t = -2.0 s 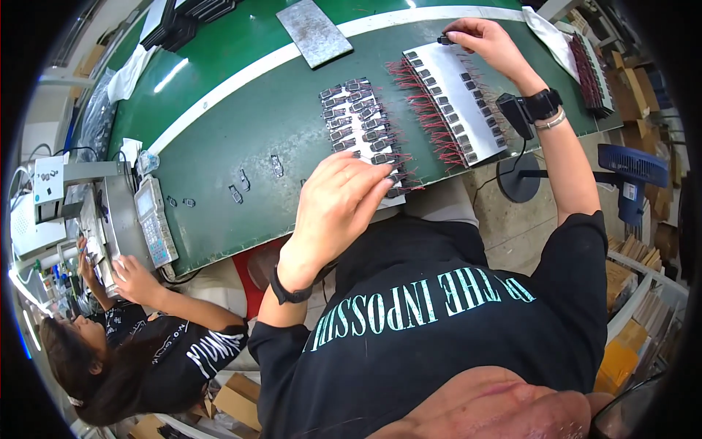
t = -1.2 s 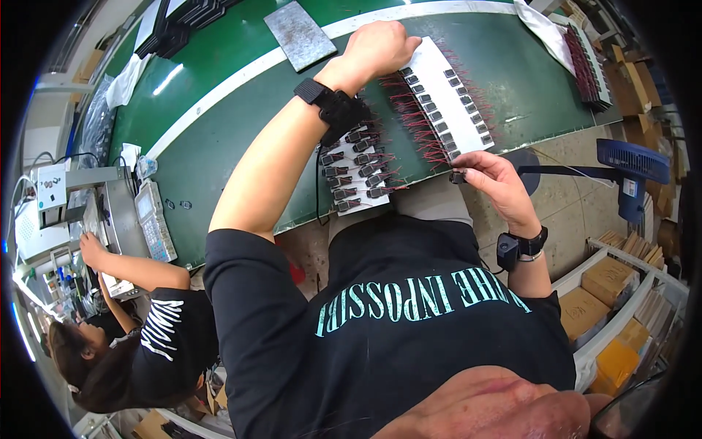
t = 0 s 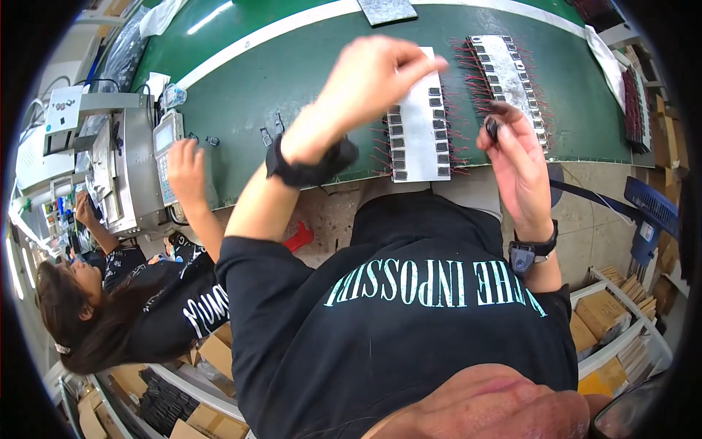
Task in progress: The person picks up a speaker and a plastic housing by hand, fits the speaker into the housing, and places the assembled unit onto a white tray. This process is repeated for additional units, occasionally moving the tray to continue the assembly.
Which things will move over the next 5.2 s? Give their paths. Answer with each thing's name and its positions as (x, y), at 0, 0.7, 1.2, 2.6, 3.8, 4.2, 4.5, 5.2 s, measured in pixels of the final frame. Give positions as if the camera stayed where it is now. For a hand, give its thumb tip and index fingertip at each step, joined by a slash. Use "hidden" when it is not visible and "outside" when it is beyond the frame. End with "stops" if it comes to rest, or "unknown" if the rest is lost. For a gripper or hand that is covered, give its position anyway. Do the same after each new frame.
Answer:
assembled black speaker unit: (491, 128) (423, 51) (422, 52) (413, 47) stops
black plastic housing: (317, 116) (317, 116) (317, 116) (317, 116) (316, 111) (325, 104) (321, 104) (376, 97)
small black wired speaker: hidden hidden hidden (379, 52) (379, 52) (381, 49) (376, 35) (424, 94)
left hand: (438, 80)/(423, 76) (421, 49)/(420, 44) (415, 50)/(409, 43) (379, 96)/(348, 72) (321, 121)/(311, 118) (325, 115)/(315, 114) (318, 115)/(311, 108) (374, 107)/(377, 98)
right hand: (501, 128)/(487, 105) (470, 99)/(467, 77) (486, 62)/(471, 43) (466, 58)/(459, 49) (390, 50)/(385, 42) (385, 49)/(380, 40) (385, 40)/(382, 31) (432, 98)/(417, 86)

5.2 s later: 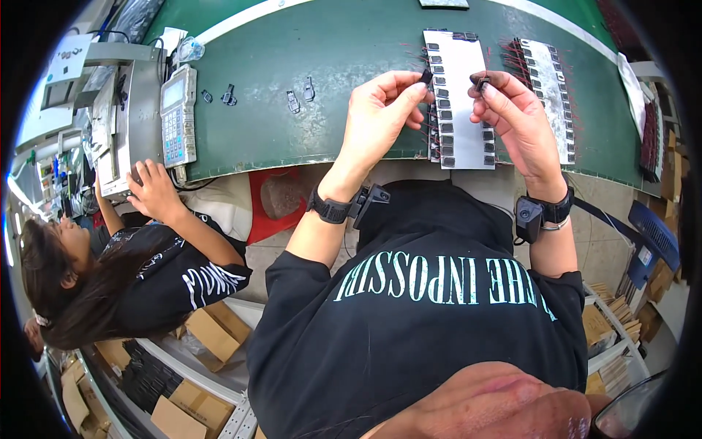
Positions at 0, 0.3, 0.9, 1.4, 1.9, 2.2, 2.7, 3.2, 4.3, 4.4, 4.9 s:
black plastic housing: (426, 77) (434, 79) (445, 83) (454, 91) (452, 90) (456, 91) (459, 99) (459, 100) (465, 118) (462, 125) (458, 112)
small black wired speaker: (480, 85) (481, 93) (484, 98) (487, 99) (489, 99) (495, 99) (466, 100) (462, 100) (465, 118) (462, 125) (458, 112)
left hand: (424, 87)/(425, 78) (434, 91)/(433, 79) (437, 91)/(437, 77) (443, 96)/(445, 81) (451, 107)/(447, 79) (455, 106)/(452, 79) (453, 112)/(454, 86) unknown
right hand: (487, 91)/(471, 76) (490, 97)/(476, 81) (490, 104)/(479, 89) unknown

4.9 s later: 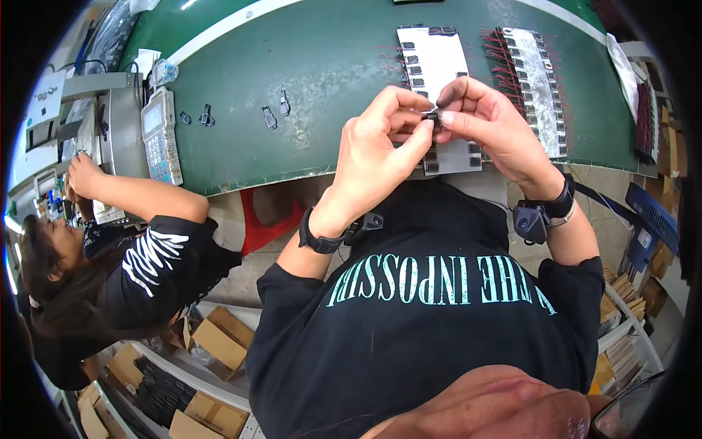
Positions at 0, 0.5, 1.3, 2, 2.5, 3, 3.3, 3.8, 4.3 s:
assembled black speaker unit: (442, 31) (442, 31) (442, 31) (474, 12) (446, 32) (441, 33) (444, 26) stops
black plastic housing: (432, 119) (433, 126) (412, 125) (403, 24) (407, 22) (413, 32) (409, 27) stops
black plastic housing: (284, 103) (284, 103) (284, 103) (284, 103) (284, 103) (284, 103) (284, 103) (279, 97) (313, 108)
small black wired speaker: (432, 119) (433, 126) (411, 125) (402, 24) (406, 22) (412, 32) (405, 27) stops
small black wired speaker: (462, 75) (462, 75) (462, 75) (462, 75) (462, 75) (462, 75) (462, 75) (465, 76) (491, 109)
left hand: (426, 125)/(422, 109) (429, 132)/(426, 114) (403, 136)/(398, 125) (385, 29)/(388, 22) (397, 23)/(399, 16) (400, 31)/(399, 25) (374, 25)/(369, 13) (283, 106)/(275, 105) (317, 118)/(306, 108)
right hand: (443, 121)/(437, 107) (444, 128)/(452, 117) (467, 80)/(456, 63) (477, 11)/(470, 5) (455, 28)/(453, 24) (451, 29)/(453, 23) (462, 36)/(457, 23) (473, 73)/(471, 62) (502, 110)/(492, 92)

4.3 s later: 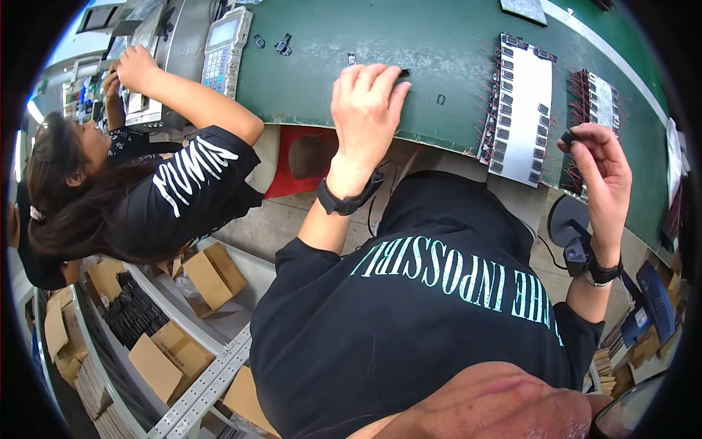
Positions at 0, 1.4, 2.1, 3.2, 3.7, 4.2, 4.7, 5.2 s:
black plastic housing: (403, 74) (533, 103) (536, 119) (547, 63) stops
black plastic housing: (352, 59) (352, 59) (352, 59) (352, 59) (340, 58) (432, 55) (529, 105) (533, 111)
small black wired speaker: (568, 138) (538, 104) (538, 119) (547, 63) stops
small black wired speaker: (544, 121) (544, 121) (544, 121) (544, 121) (549, 105) (558, 104) (531, 109) (529, 111)
left hand: (402, 84)/(396, 71) (529, 116)/(535, 93) (530, 130)/(534, 99) (498, 111)/(502, 88) (344, 67)/(329, 64) (421, 67)/(421, 54) (519, 112)/(527, 93) (523, 120)/(531, 98)
right hand: (577, 143)/(573, 125) (550, 115)/(547, 101) (549, 125)/(545, 107) (560, 68)/(562, 59) (556, 110)/(555, 99) (557, 112)/(560, 100) (541, 119)/(538, 105) (546, 121)/(542, 109)

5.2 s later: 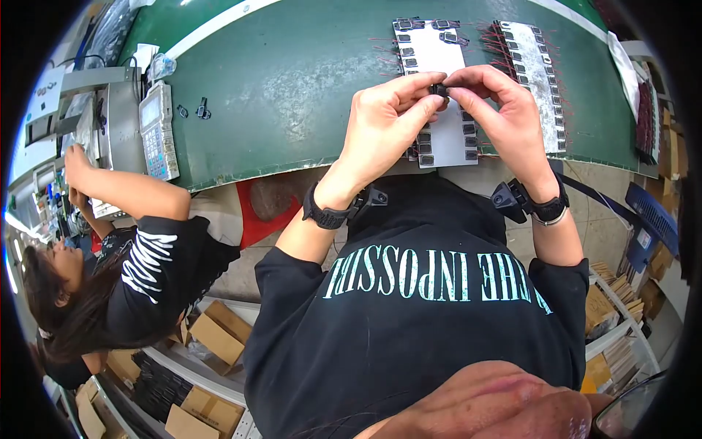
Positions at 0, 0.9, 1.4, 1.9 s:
black plastic housing: (437, 90) (446, 106) (448, 48) (444, 30)
small black wired speaker: (440, 90) (446, 106) (448, 47) (444, 28)
left hand: (435, 101)/(438, 76) (440, 113)/(440, 99) (414, 84)/(413, 69) (390, 94)/(396, 82)
right hand: (458, 93)/(450, 82) (455, 111)/(452, 93) (464, 56)/(462, 47) (465, 39)/(460, 27)

